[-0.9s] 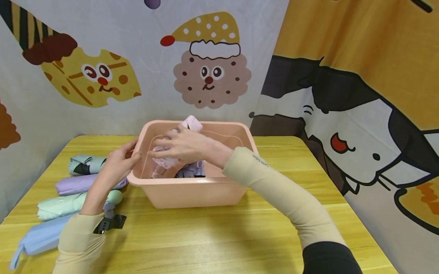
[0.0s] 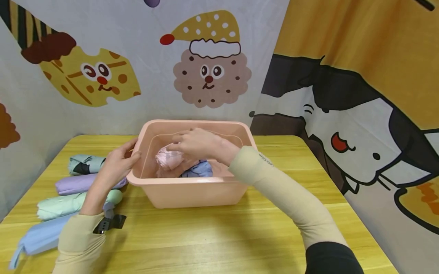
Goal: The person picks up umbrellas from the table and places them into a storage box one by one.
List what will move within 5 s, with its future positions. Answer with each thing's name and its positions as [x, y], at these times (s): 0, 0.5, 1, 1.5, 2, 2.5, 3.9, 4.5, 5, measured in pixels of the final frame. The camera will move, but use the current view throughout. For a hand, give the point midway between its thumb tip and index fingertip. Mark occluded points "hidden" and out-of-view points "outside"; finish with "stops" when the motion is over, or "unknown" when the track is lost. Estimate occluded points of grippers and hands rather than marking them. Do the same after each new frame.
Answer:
teal folded umbrella with black pattern: [91, 165] [91, 165] [91, 165] [91, 165] [91, 165] [91, 165] [103, 154] [96, 132] [111, 117]
left hand: [139, 144] [139, 144] [139, 144] [139, 144] [135, 142] [108, 160] [111, 157] [105, 136] [125, 120]
right hand: [175, 151] [219, 132] [250, 132] [250, 137] stops

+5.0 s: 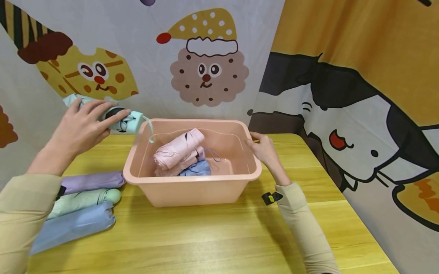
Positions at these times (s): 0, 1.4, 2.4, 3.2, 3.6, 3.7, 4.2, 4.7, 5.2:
teal folded umbrella with black pattern: [106, 116] [198, 124] [207, 142] [220, 170] stops
left hand: [122, 119] [207, 131] [211, 142] [162, 124] [121, 141] [114, 150] [97, 181] [101, 180] [104, 181]

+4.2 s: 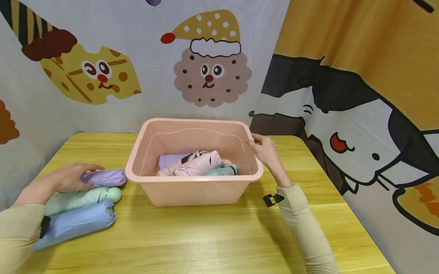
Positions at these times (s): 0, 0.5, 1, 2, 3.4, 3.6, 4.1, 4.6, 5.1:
lavender umbrella in a sleeve: [92, 180] [93, 178] [93, 179] [93, 177] [90, 142] [90, 138] [101, 126] [119, 119] [140, 117]
left hand: [99, 179] [102, 179] [105, 179] [102, 176] [101, 144] [101, 139] [112, 133] [129, 124] [149, 121]

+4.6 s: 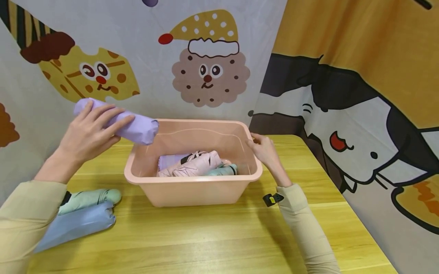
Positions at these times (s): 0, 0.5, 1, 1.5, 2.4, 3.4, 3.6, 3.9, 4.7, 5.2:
lavender umbrella in a sleeve: [116, 121] [138, 118] [168, 121] [190, 125] [213, 144] [215, 149] stops
left hand: [127, 125] [147, 122] [175, 123] [194, 128] [217, 148] [202, 140] [184, 130] [154, 129] [94, 193] [87, 199]

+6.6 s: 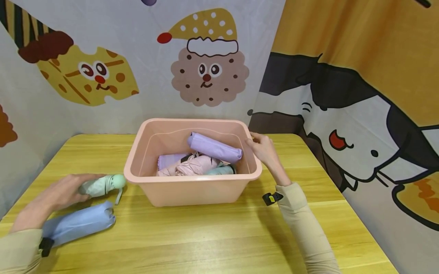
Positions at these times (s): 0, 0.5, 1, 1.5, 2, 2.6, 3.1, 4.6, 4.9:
mint green umbrella with round handle: [87, 189] [85, 180] [84, 170] [81, 160] [82, 152] [93, 142] [109, 137] [178, 121] [192, 122]
left hand: [97, 188] [96, 180] [94, 170] [95, 158] [98, 149] [108, 145] [120, 139] [183, 121] [197, 124]

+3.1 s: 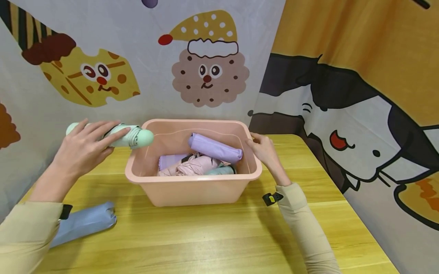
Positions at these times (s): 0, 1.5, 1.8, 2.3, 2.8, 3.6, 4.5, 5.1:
mint green umbrella with round handle: [110, 135] [178, 120] [192, 122] [205, 124] [218, 138] [218, 148] [212, 155] [212, 155]
left hand: [121, 139] [184, 121] [197, 124] [209, 128] [221, 139] [222, 149] [199, 135] [134, 146]

